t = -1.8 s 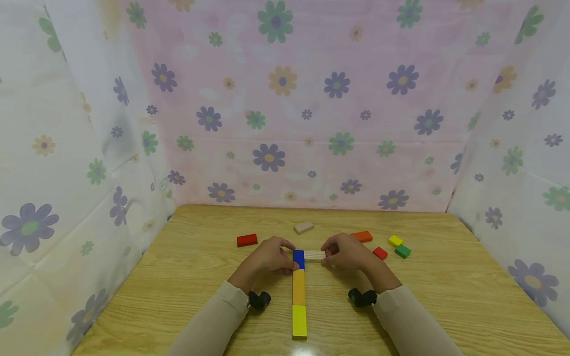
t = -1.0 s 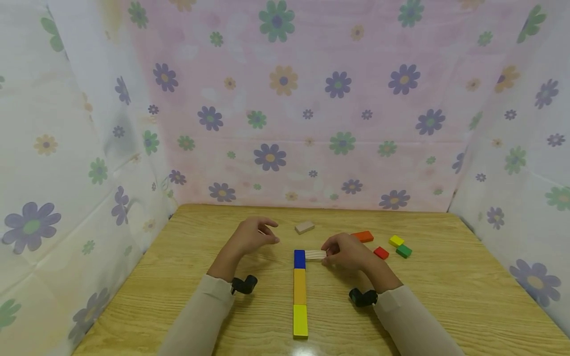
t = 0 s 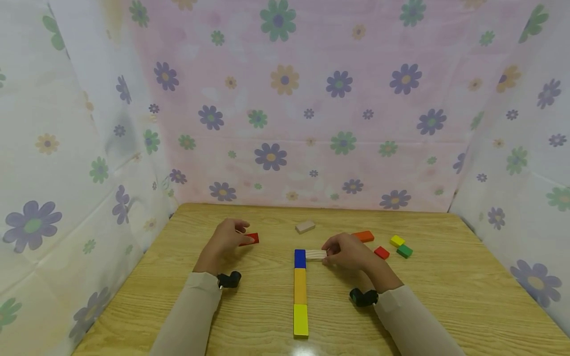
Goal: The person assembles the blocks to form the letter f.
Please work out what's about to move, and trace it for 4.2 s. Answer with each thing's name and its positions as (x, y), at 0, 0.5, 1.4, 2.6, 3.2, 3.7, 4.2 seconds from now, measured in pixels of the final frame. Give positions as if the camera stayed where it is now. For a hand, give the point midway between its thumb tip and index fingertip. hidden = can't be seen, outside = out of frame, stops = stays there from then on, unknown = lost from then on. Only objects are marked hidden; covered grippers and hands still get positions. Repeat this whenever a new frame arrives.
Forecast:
long red block: (250, 238) (249, 239) (251, 238) (267, 242) (276, 249) (281, 252) (283, 254)
left hand: (256, 233) (252, 239) (254, 241) (271, 245) (279, 251) (283, 255) (285, 256)

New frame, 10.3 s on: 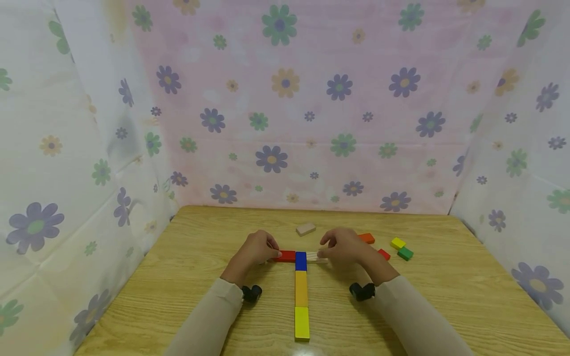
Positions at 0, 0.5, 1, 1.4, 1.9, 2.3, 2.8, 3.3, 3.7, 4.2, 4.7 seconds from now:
plain beige wooden block: (305, 229) (305, 229) (305, 229) (305, 228) (304, 228) (304, 229) (305, 228) (306, 230) (303, 236) (301, 241) (301, 242)
right hand: (324, 251) (319, 232) (313, 229) (311, 235) (311, 236) (312, 235) (313, 234) (313, 231) (310, 237) (308, 241) (307, 242)

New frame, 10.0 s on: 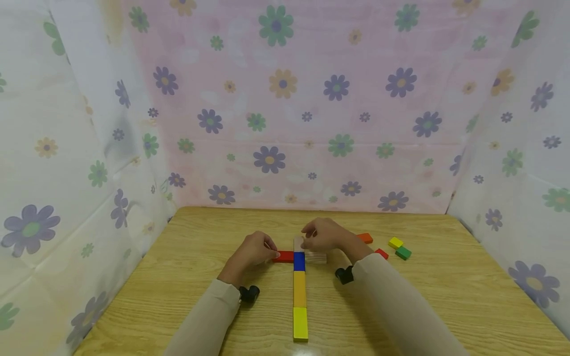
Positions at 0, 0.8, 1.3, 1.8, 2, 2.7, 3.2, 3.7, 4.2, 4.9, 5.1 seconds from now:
dark orange block: (364, 238) (364, 238) (364, 238) (364, 238) (359, 239) (361, 238) (361, 238) (360, 239) (357, 239) (346, 232) (341, 231)
right hand: (307, 240) (332, 226) (351, 221) (363, 230) (364, 234) (364, 237) (364, 236) (366, 240) (366, 240) (356, 231) (351, 229)

